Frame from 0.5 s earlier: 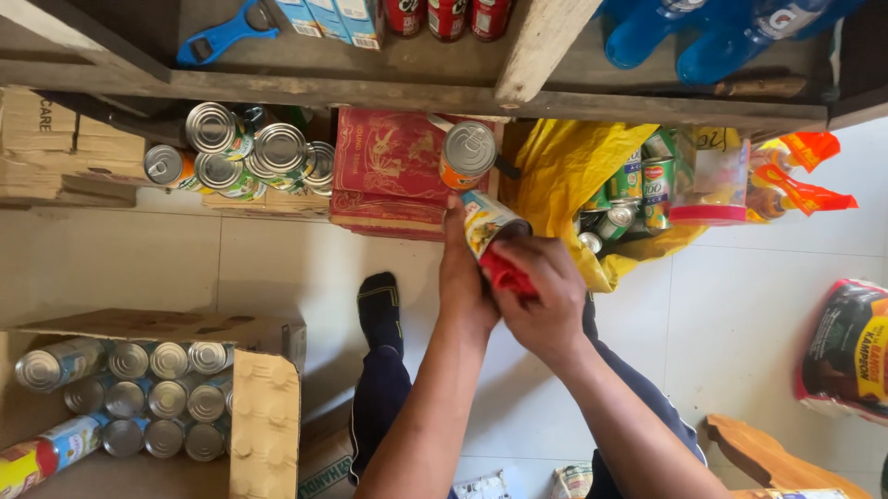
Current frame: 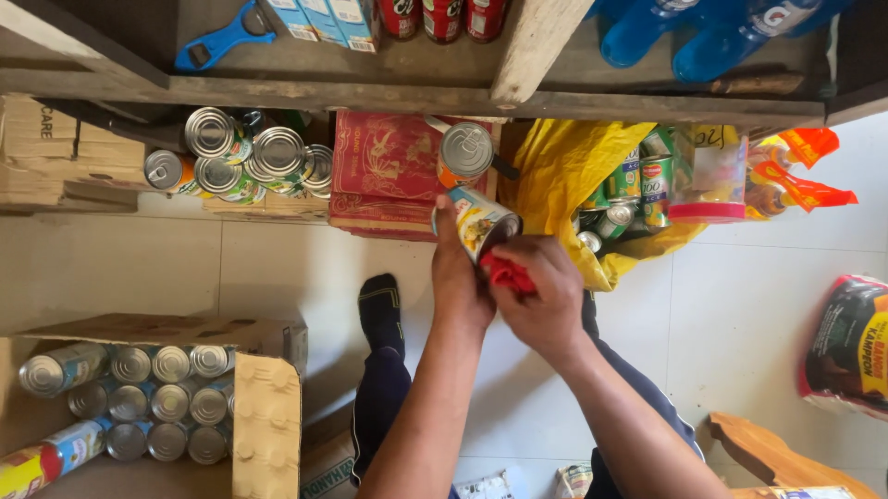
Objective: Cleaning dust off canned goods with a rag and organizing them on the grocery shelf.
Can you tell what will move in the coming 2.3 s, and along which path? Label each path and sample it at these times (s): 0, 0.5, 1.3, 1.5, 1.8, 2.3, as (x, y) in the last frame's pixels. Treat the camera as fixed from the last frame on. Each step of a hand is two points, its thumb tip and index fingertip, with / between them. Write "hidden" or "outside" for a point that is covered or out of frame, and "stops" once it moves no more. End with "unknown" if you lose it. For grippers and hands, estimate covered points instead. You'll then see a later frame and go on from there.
can with blue and white label: (480, 223) (488, 225) (484, 225) (489, 227) (503, 231) (506, 233)
red rag: (508, 273) (513, 273) (536, 247) (514, 267) (553, 245) (549, 253)
left hand: (438, 190)/(478, 207) (442, 197)/(484, 210) (428, 204)/(480, 211) (441, 202)/(486, 210) (460, 193)/(505, 212) (462, 197)/(506, 214)
right hand: (494, 265)/(494, 249) (491, 263)/(499, 249) (512, 242)/(527, 221) (497, 258)/(505, 239) (528, 235)/(547, 214) (522, 243)/(537, 225)

